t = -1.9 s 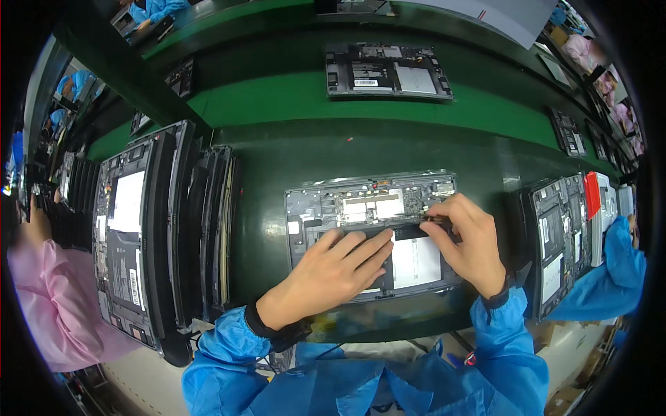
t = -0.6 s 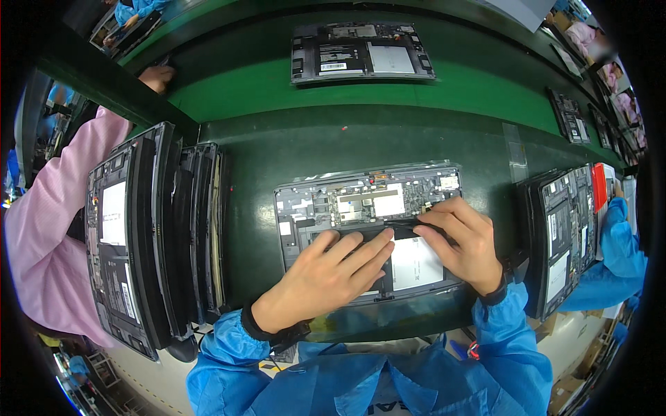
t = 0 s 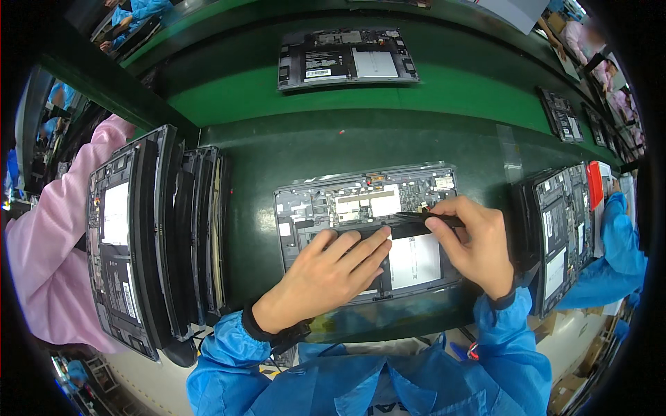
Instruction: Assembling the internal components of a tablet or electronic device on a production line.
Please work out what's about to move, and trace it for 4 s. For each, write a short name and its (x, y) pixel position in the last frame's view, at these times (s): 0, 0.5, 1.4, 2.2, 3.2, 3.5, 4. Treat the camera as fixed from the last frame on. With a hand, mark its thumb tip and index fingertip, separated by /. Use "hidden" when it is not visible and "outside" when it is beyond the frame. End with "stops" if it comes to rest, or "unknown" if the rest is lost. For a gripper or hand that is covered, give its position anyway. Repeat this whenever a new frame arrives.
black tweezers: (429, 217) (420, 216) (440, 209) (440, 208) (399, 190) (413, 240) (443, 289)
left hand: (371, 271)/(385, 245) (372, 269)/(385, 245) (372, 269)/(387, 243) (370, 268)/(385, 243) (371, 265)/(387, 237) (368, 264)/(385, 236) (350, 343)/(362, 332)
right hand: (427, 224)/(438, 217) (417, 223)/(422, 214) (416, 215)/(422, 214) (413, 214)/(419, 213) (394, 216)/(405, 189) (416, 228)/(396, 214) (435, 298)/(443, 281)

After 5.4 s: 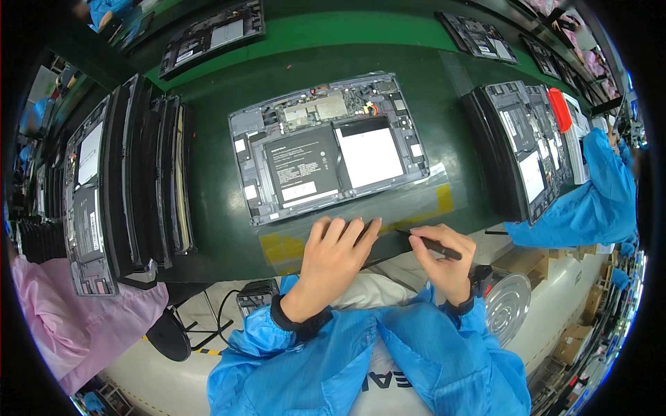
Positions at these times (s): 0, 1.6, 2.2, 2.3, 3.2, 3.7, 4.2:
black tweezers: (430, 244) (394, 160) (466, 203) (466, 203) (473, 193) (454, 225) (415, 240)
left hand: (364, 242)/(376, 220) (329, 211)/(345, 180) (321, 207)/(342, 176) (318, 207)/(339, 177) (323, 210)/(338, 181) (321, 212)/(335, 181) (343, 251)/(362, 220)
right hand: (408, 242)/(412, 230) (376, 174)/(376, 159) (467, 208)/(456, 201) (467, 209)/(455, 202) (454, 197)/(456, 186) (430, 229)/(436, 222) (391, 242)/(398, 234)

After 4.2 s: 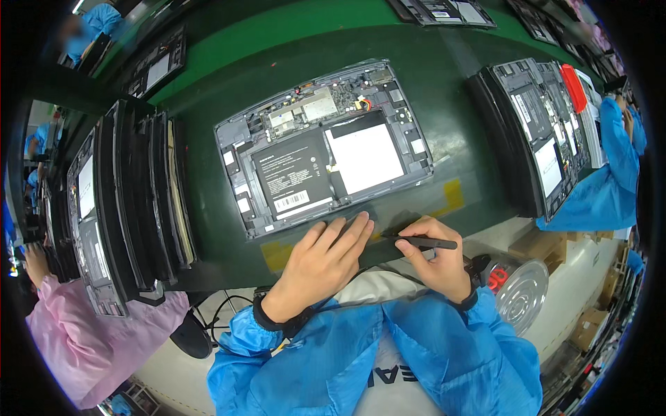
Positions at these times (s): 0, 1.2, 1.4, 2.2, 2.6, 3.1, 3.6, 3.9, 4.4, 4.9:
black tweezers: (423, 241) (398, 34) (400, 37) (358, 56) (408, 62) (415, 56) (413, 61) (416, 63) (454, 61) (419, 103)
open tablet chassis with battery: (323, 150) (323, 150) (323, 150) (323, 150) (327, 149) (306, 132) (211, 35) stops
open tablet chassis with battery: (444, 9) (444, 9) (444, 9) (444, 9) (444, 9) (444, 9) (444, 9) outside outside (324, 127)
left hand: (348, 254)/(365, 222) (357, 151)/(370, 104) (353, 143)/(369, 103) (352, 158)/(376, 129) (256, 157)/(218, 114) (207, 140)/(188, 110) (205, 29)/(197, 14) (325, 11)/(306, 22) outside (223, 175)/(201, 154)
right hand: (397, 244)/(404, 235) (390, 41)/(404, 13) (398, 38)/(410, 16) (359, 74)/(360, 45) (403, 71)/(400, 57) (415, 60)/(406, 47) (409, 70)/(407, 57) (414, 68)/(410, 55) (454, 65)/(452, 47) (422, 110)/(412, 91)

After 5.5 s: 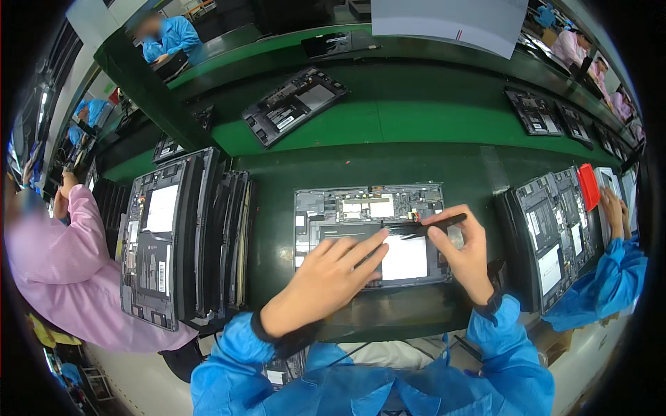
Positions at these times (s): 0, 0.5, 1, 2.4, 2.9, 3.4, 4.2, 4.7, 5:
black tweezers: (435, 226) (412, 225) (403, 223) (426, 217) (424, 217) (417, 217) (398, 239) (415, 237) (403, 352)
left hand: (371, 277)/(384, 247) (372, 262)/(380, 242) (372, 263)/(380, 240) (371, 260)/(381, 239) (373, 258)/(382, 236) (370, 255)/(379, 235) (364, 345)/(380, 326) (395, 337)/(407, 318) (377, 352)/(383, 338)
right hand: (435, 231)/(445, 216) (422, 228)/(427, 221) (409, 229)/(415, 218) (409, 218)/(421, 219) (406, 217)/(417, 219) (407, 214)/(417, 215) (396, 223)/(389, 212) (416, 247)/(424, 225) (399, 360)/(404, 347)

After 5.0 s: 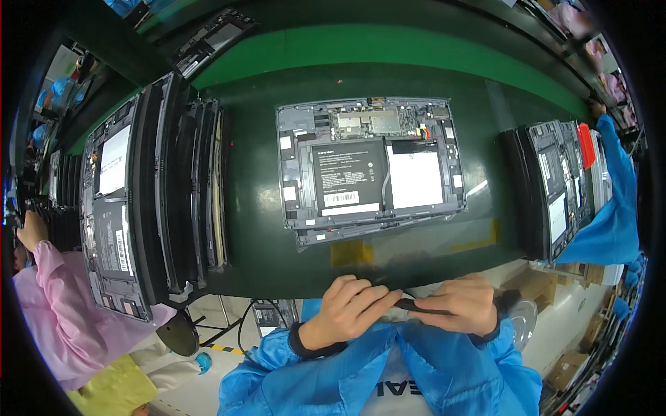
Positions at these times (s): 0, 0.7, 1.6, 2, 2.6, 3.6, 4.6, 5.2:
black tweezers: (418, 306) (399, 251) (457, 181) (433, 186) (419, 256) (510, 192) (433, 108) (436, 138)
left hand: (385, 305)/(394, 289) (378, 291)/(370, 257) (365, 234)/(388, 194) (372, 236)/(383, 192) (375, 306)/(370, 269) (377, 277)/(381, 238) (415, 189)/(423, 154) (290, 175)/(258, 145)
right hand: (414, 314)/(421, 300) (373, 251)/(381, 243) (433, 187)/(433, 170) (414, 195)/(414, 178) (395, 257)/(400, 249) (497, 198)/(507, 171) (428, 119)/(449, 75) (430, 143)/(438, 126)

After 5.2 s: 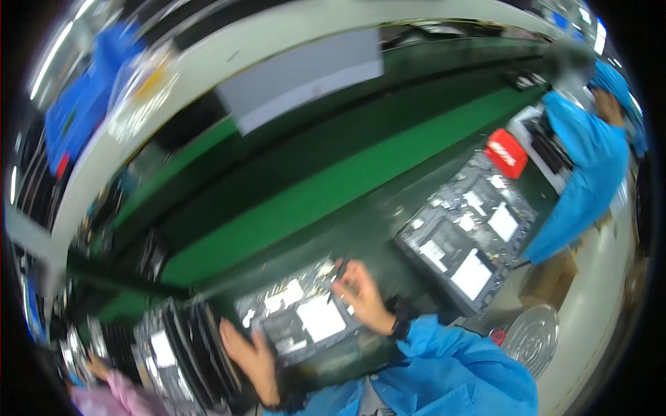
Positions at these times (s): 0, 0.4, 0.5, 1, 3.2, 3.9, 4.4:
black tweezers: (338, 276) (336, 278) (334, 280) (356, 278) (360, 275) (331, 298) (320, 300)
open tablet chassis with battery: (299, 312) (293, 309) (288, 309) (283, 194) (269, 212) (258, 218) (258, 218)
left hand: (260, 332)/(236, 320) (249, 339)/(239, 325) (244, 337)/(238, 324) (241, 203)/(238, 197) (237, 225)/(229, 221) (316, 328)/(312, 315) (317, 330)/(313, 316)
right hand: (333, 284)/(338, 264) (330, 285)/(332, 265) (330, 286)/(331, 266) (349, 283)/(357, 272) (356, 278)/(357, 268) (341, 299)/(339, 291) (325, 302)/(321, 294)

